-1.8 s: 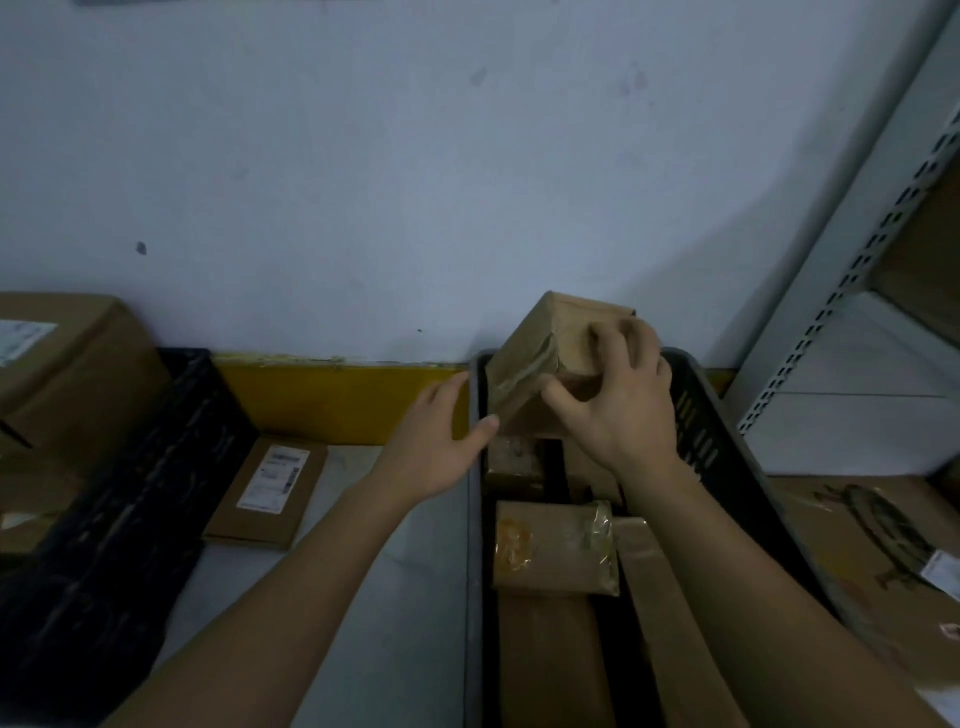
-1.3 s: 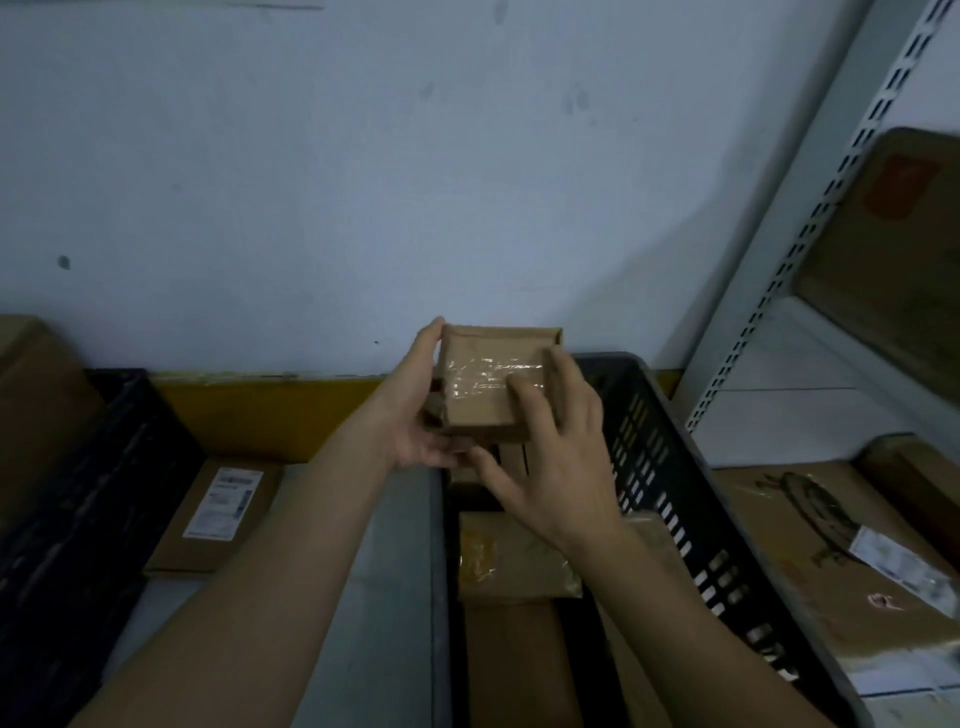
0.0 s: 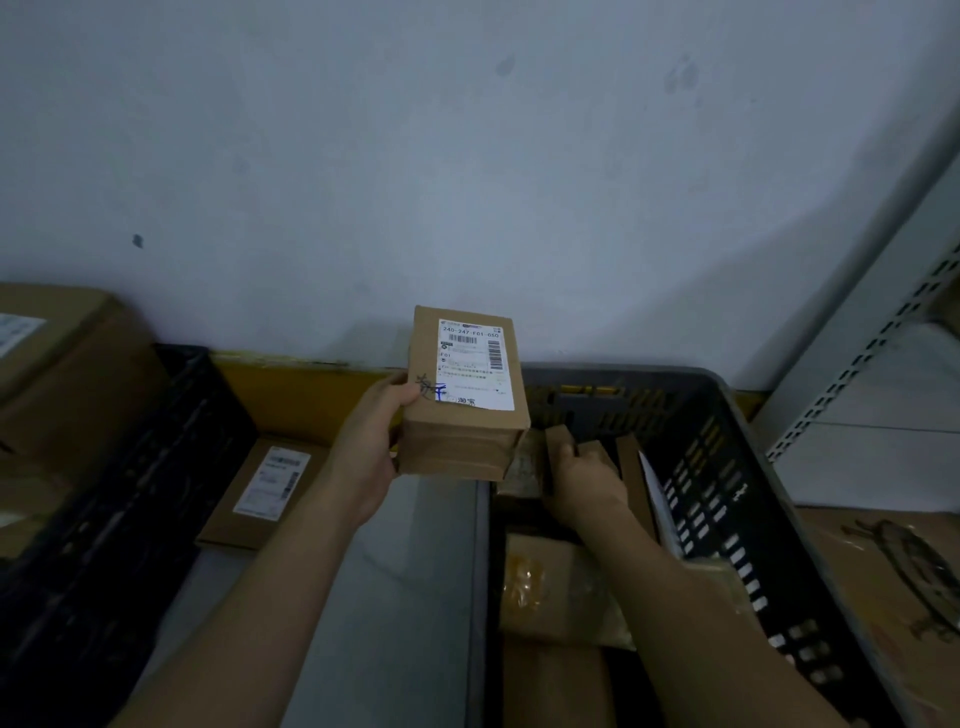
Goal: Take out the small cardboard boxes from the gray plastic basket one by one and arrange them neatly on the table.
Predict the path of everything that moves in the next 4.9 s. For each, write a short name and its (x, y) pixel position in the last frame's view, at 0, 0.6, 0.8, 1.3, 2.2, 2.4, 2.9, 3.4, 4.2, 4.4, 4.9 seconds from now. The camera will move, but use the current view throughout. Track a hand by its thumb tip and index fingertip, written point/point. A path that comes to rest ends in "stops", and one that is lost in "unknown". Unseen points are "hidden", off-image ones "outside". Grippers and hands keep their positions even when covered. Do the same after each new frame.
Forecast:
cardboard box with blue-marked label: (462, 390) (392, 412) (333, 428) (229, 475) (339, 503) stops
flat cardboard box with label and stickers: (559, 450) (566, 376) (516, 331) (342, 421) (410, 496) (416, 509) stops
thick taped box with orange sticker: (562, 591) (562, 591) (562, 591) (562, 591) (562, 591) (562, 591) (562, 591) (562, 591) (590, 535) (577, 498) (530, 449)
long tape-wrapped cardboard box: (723, 597) (723, 597) (723, 597) (723, 597) (723, 597) (723, 597) (723, 597) (723, 597) (723, 597) (711, 680) (709, 655)
left hand: (415, 390)/(422, 377) (341, 416)/(361, 408) (287, 434)/(308, 424) (193, 471)/(232, 470) (316, 513)/(311, 483) (323, 513)/(317, 473) (387, 442)/(379, 403) (606, 514)/(590, 441) (612, 530)/(587, 412) (585, 459)/(532, 360) (453, 436)/(421, 433)
right hand: (550, 493)/(566, 446) (622, 348)/(634, 323) (579, 311)/(595, 275) (403, 453)/(398, 416) (430, 587)/(429, 555) (424, 575)/(440, 552) (420, 460)/(457, 425) (658, 497)/(687, 468) (669, 553)/(686, 508) (664, 578)/(701, 528) (642, 668)/(717, 587)

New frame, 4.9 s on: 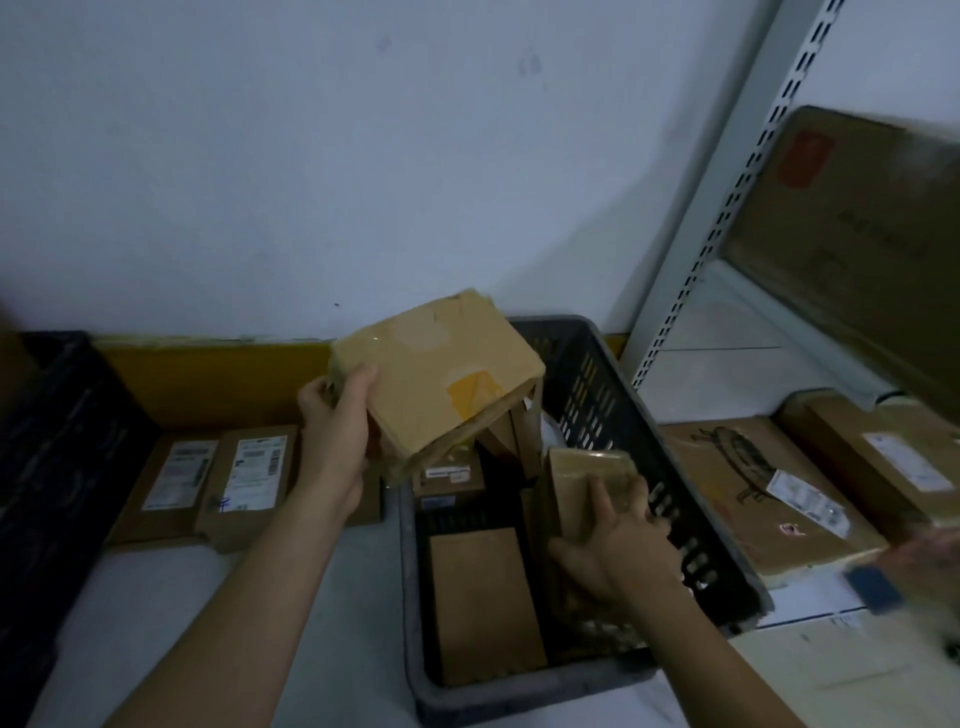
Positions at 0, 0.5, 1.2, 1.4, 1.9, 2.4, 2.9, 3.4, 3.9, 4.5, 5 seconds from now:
thick taped box with orange sticker: (438, 378) (271, 411) (64, 651) (101, 662) (123, 624) (75, 642) stops
long tape-wrapped cardboard box: (597, 533) (493, 408) (189, 597) (205, 617) (220, 606) (217, 615) stops
plain brown cardboard box: (485, 603) (485, 603) (485, 603) (485, 603) (485, 603) (485, 603) (485, 603) (485, 603) (495, 609) (496, 599) (508, 580)
wide flat box with orange sticker: hidden (571, 562) (571, 562) (571, 562) (571, 562) (571, 562) (571, 562) (571, 562) (585, 578) (592, 570) (598, 560)
left hand: (369, 371)/(339, 380) (168, 441)/(158, 458) outside outside (72, 694)/outside (157, 581)/(125, 532) (407, 488)/(386, 434) (521, 551)/(471, 514) (547, 557)/(486, 521) (513, 572)/(487, 526) (518, 539)/(498, 490)
right hand: (543, 539)/(596, 473) (451, 410)/(503, 338) (127, 615)/(223, 518) (136, 641)/(233, 555) (147, 639)/(238, 562) (193, 550)/(262, 483) (469, 457)/(507, 410) (547, 525)/(555, 461) (558, 545)/(566, 494) (578, 542)/(571, 501) (602, 542)/(572, 485)

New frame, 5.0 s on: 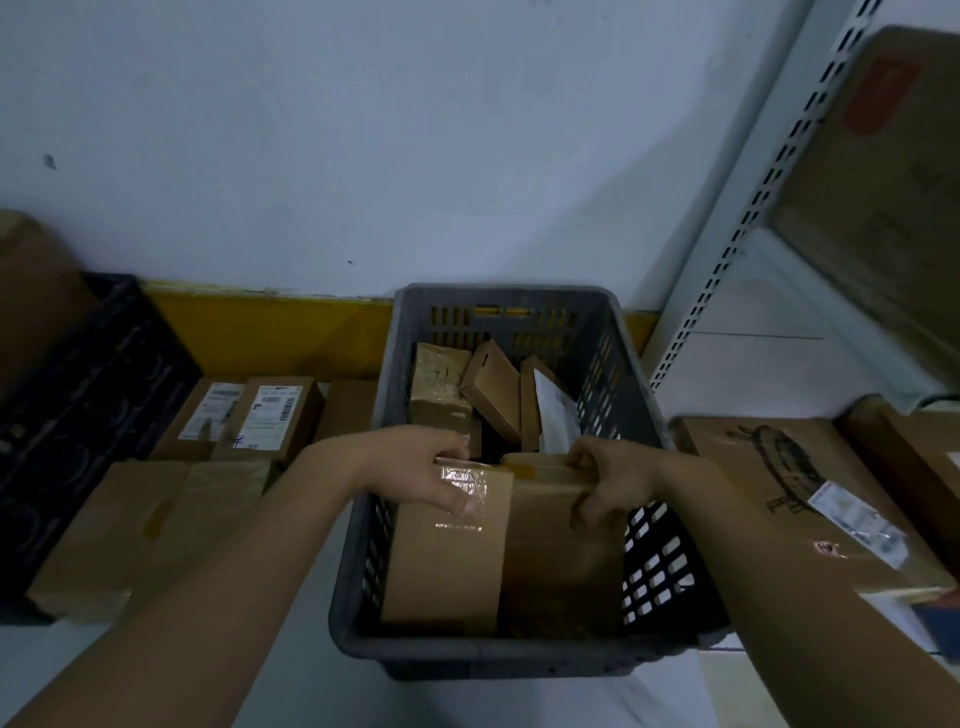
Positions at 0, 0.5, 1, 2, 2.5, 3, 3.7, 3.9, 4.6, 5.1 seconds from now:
plain brown cardboard box: (449, 546) (339, 365) outside (149, 496) (193, 519) (182, 513) stops
wide flat box with orange sticker: (561, 543) (535, 362) (151, 386) (296, 506) (318, 553) (307, 544) stops
glossy tape-wrapped box: hidden (445, 566) (445, 566) (445, 566) (445, 566) (445, 566) (445, 566) (444, 573) (476, 435) (454, 330)
left hand: (475, 509)/(473, 459) (332, 292)/(325, 295) outside (168, 424)/(171, 404) (214, 457)/(214, 438) (250, 429)/(252, 391) (440, 456)/(439, 410) (445, 469)/(443, 425) (485, 431)/(449, 365) (430, 323)/(433, 325)
right hand: (577, 527)/(564, 465) (576, 284)/(591, 243) (247, 252)/(275, 266) (324, 409)/(384, 408) (316, 523)/(360, 475) (287, 454)/(327, 408) (476, 566)/(475, 502) (473, 584)/(464, 511) (519, 410)/(528, 391) (523, 444)/(561, 399)

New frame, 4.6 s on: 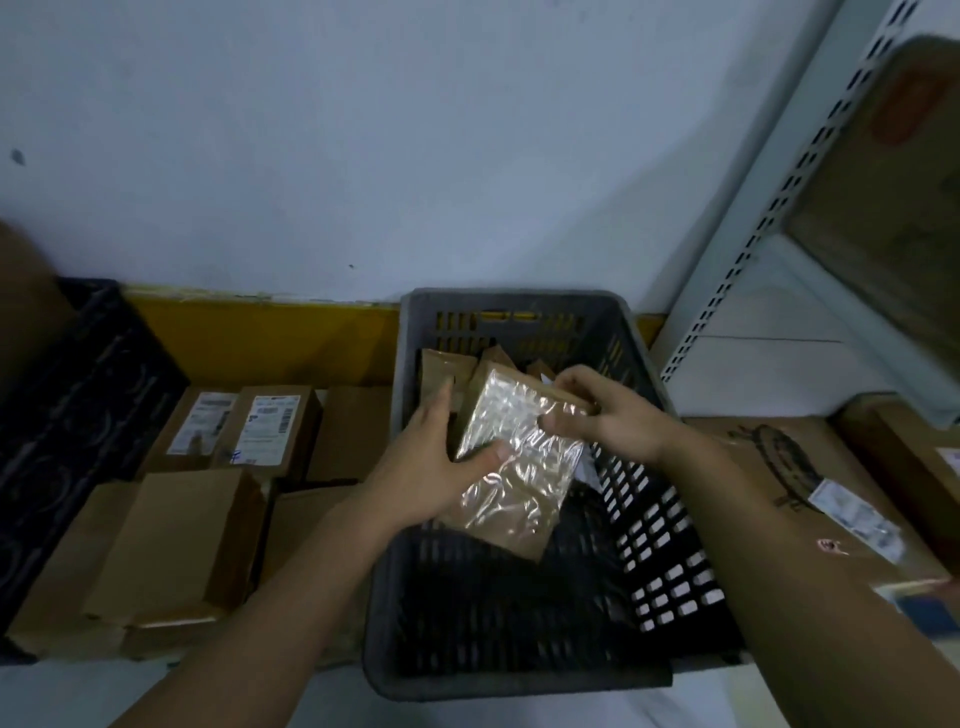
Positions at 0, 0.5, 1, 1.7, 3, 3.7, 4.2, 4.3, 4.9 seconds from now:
glossy tape-wrapped box: (513, 459) (485, 348) (478, 347) (140, 358) (254, 402) (235, 404) stops
white paper envelope: (588, 470) (558, 415) (563, 405) (307, 298) (373, 421) (349, 442) stops
slotted flat mailer box: (497, 360) (497, 360) (497, 360) (497, 360) (497, 360) (497, 360) (497, 360) (497, 360) (512, 392)
plain flat mailer box: (540, 372) (540, 372) (540, 372) (540, 372) (540, 372) (540, 372) (540, 372) (540, 372) (561, 406)
left hand: (513, 450)/(467, 378) (452, 336)/(449, 336) (438, 335)/(422, 337) (82, 354)/(112, 360) (238, 383)/(211, 362) (354, 350)/(346, 304) (492, 401)/(475, 374) (496, 410)/(474, 393) (498, 398)/(481, 382)
right hand: (543, 425)/(549, 404) (535, 453)/(570, 405) (573, 446)/(571, 452) (368, 360)/(344, 324) (330, 469)/(352, 438) (459, 389)/(495, 356) (539, 483)/(575, 427) (529, 485)/(561, 431) (539, 472)/(562, 438)

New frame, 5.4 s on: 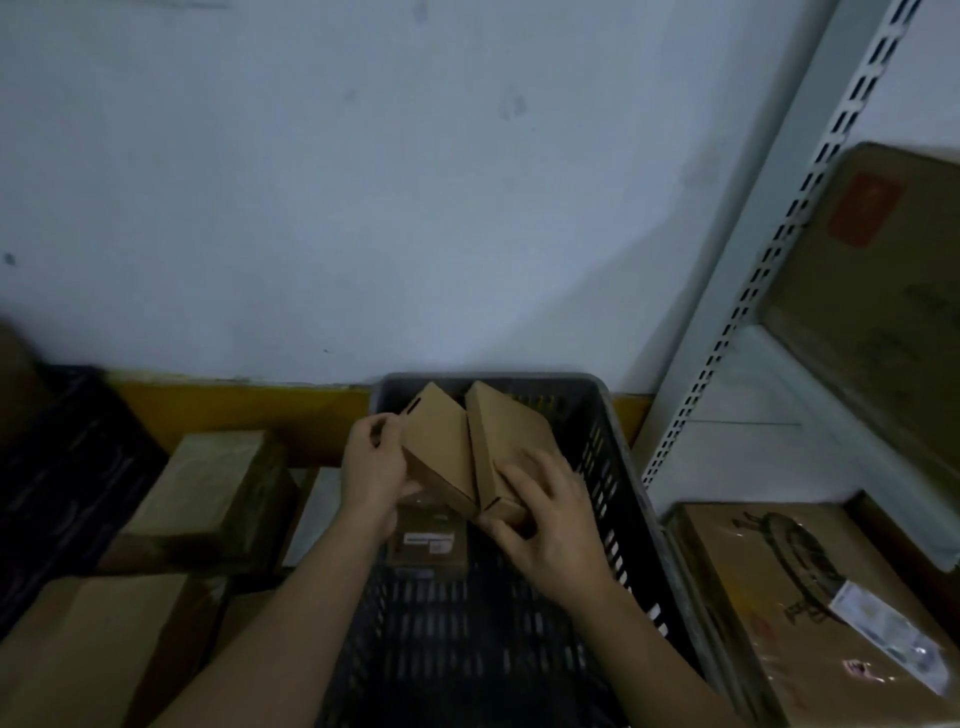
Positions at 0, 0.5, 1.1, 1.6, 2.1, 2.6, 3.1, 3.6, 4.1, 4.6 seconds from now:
slotted flat mailer box: (438, 446) (277, 458) (8, 489) (8, 442) (85, 476) (165, 499) (148, 501) hidden hidden hidden
plain flat mailer box: (511, 450) (387, 474) (133, 544) (228, 438) (245, 462) (235, 465) (210, 448) (127, 463) (169, 500) (135, 506)
left hand: (393, 421)/(396, 418) (186, 400)/(222, 411) (29, 508)/(33, 456) outside (39, 460)/(47, 449) (126, 513)/(126, 484) (124, 455)/(132, 456) (56, 496)/(58, 474) (126, 543)/(110, 504) (162, 452)/(145, 415)
right hand: (486, 521)/(500, 466) (358, 490)/(466, 413) (96, 553)/(247, 460) (250, 421)/(292, 384) (263, 435)/(295, 406) (248, 441)/(283, 410) (225, 427)/(258, 395) (176, 433)/(210, 398) (199, 466)/(256, 429) (225, 464)/(292, 419)

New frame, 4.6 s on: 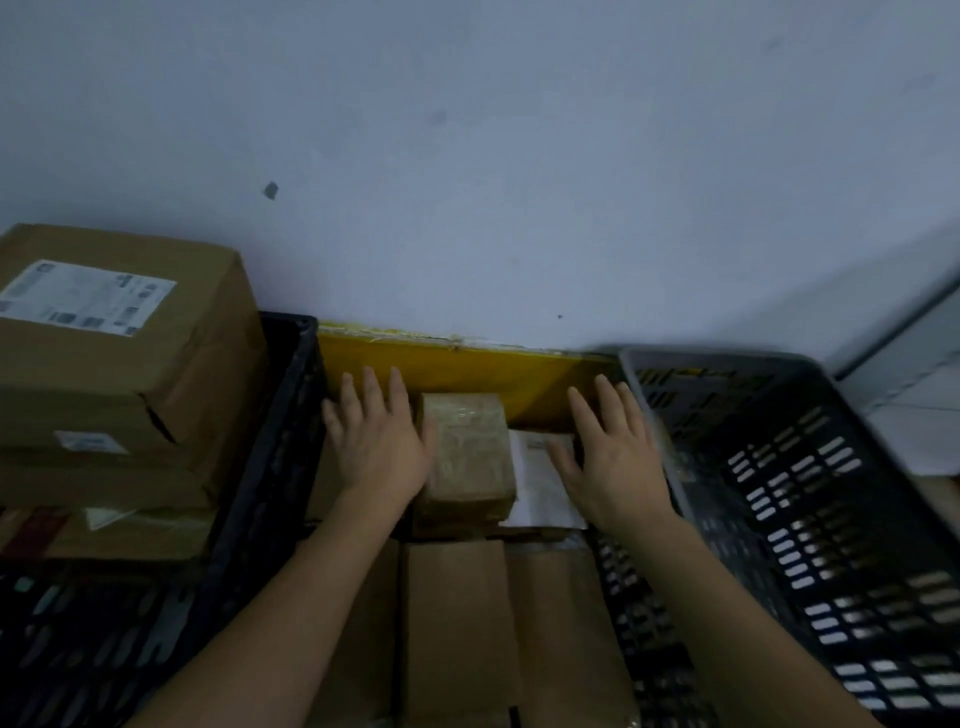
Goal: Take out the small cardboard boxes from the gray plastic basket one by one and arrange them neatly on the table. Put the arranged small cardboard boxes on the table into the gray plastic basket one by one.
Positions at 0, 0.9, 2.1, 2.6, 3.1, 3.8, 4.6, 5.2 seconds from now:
wide flat box with orange sticker: (570, 633) (570, 633) (570, 633) (570, 633) (570, 633) (553, 628) (637, 556) (579, 547)
small yellowish taped box: hidden (643, 436) (584, 408) (534, 460) (535, 467) (535, 467) hidden hidden
left hand: (429, 416)/(390, 375) (668, 464)/(613, 411) (526, 510)/(487, 451) (515, 522)/(484, 472) (521, 559)/(490, 501) (527, 648)/(481, 581) (615, 596)/(554, 529) (534, 576)/(517, 532)
right hand: (552, 436)/(577, 390) (623, 475)/(637, 438) (546, 457)/(592, 400) (512, 491)/(544, 457) (537, 520)/(573, 477) (510, 699)/(556, 626) (599, 701)/(652, 564) outside/(685, 572)

